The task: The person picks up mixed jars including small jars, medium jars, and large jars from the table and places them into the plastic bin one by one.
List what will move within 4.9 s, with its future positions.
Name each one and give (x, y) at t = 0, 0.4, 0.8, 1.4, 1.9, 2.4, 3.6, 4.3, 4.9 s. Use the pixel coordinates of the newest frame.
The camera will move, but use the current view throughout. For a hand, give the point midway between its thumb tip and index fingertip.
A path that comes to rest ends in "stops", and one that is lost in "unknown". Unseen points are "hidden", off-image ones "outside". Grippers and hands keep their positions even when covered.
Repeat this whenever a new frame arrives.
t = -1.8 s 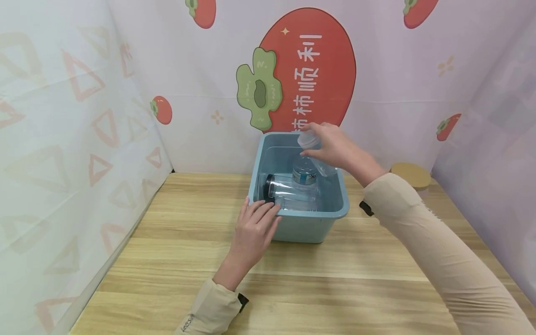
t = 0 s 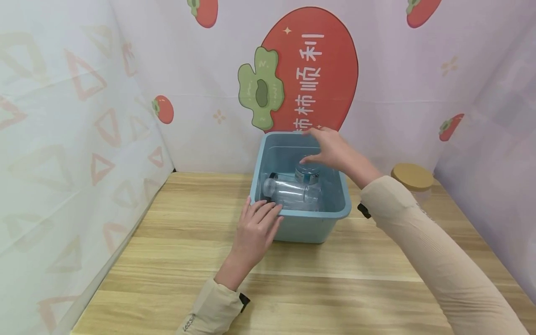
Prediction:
right hand: (303, 148) (311, 151) (314, 153) (319, 156) (328, 157) (337, 158) (360, 170) (371, 175) (380, 180)

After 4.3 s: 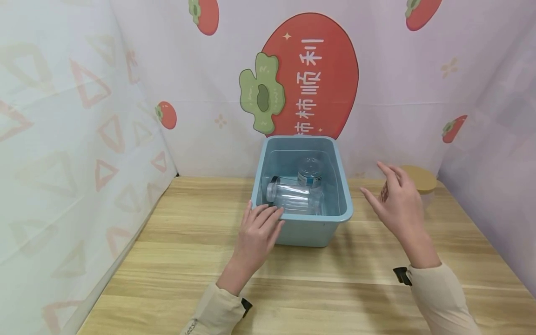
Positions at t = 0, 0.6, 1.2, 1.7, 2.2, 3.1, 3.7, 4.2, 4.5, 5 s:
right hand: (372, 178) (381, 182) (387, 185) (391, 187) (397, 186) (404, 184) (406, 180) (406, 180) (407, 182) (409, 184)

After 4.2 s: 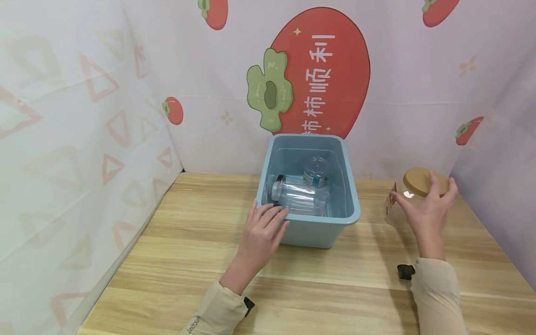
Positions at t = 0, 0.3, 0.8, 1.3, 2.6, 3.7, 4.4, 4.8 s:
large clear jar with mustard-yellow lid: (415, 200) (416, 200) (417, 202) (414, 203) (411, 199) (405, 198) (402, 193) (401, 192)
right hand: (417, 183) (417, 185) (420, 187) (418, 188) (415, 184) (406, 182) (403, 175) (402, 172)

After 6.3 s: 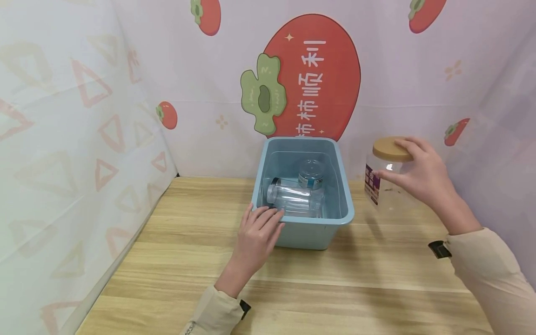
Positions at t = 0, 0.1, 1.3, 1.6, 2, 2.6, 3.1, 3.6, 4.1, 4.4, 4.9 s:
large clear jar with mustard-yellow lid: (392, 178) (392, 176) (389, 167) (388, 164) (387, 161) (384, 160) (380, 155) (377, 152) (371, 150) (366, 148) (357, 148)
right hand: (389, 158) (388, 157) (383, 148) (381, 145) (379, 142) (375, 139) (371, 134) (365, 131) (358, 129) (351, 128) (340, 129)

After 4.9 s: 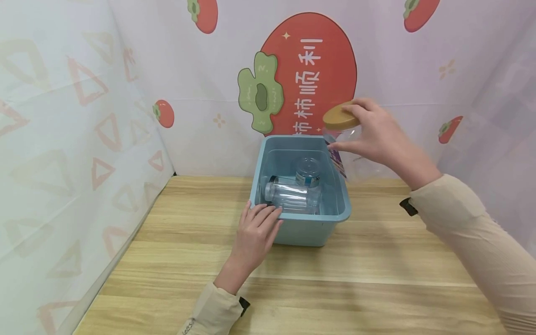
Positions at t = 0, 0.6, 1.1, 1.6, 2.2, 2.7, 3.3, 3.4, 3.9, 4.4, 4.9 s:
large clear jar with mustard-yellow lid: (354, 145) (344, 145) (336, 147) (327, 149) (320, 151) (317, 153) (311, 153) (311, 153) (302, 161) (295, 167) (295, 167)
right hand: (337, 127) (326, 128) (318, 130) (310, 131) (303, 133) (299, 135) (292, 136) (291, 136) (292, 137) (305, 137) unknown

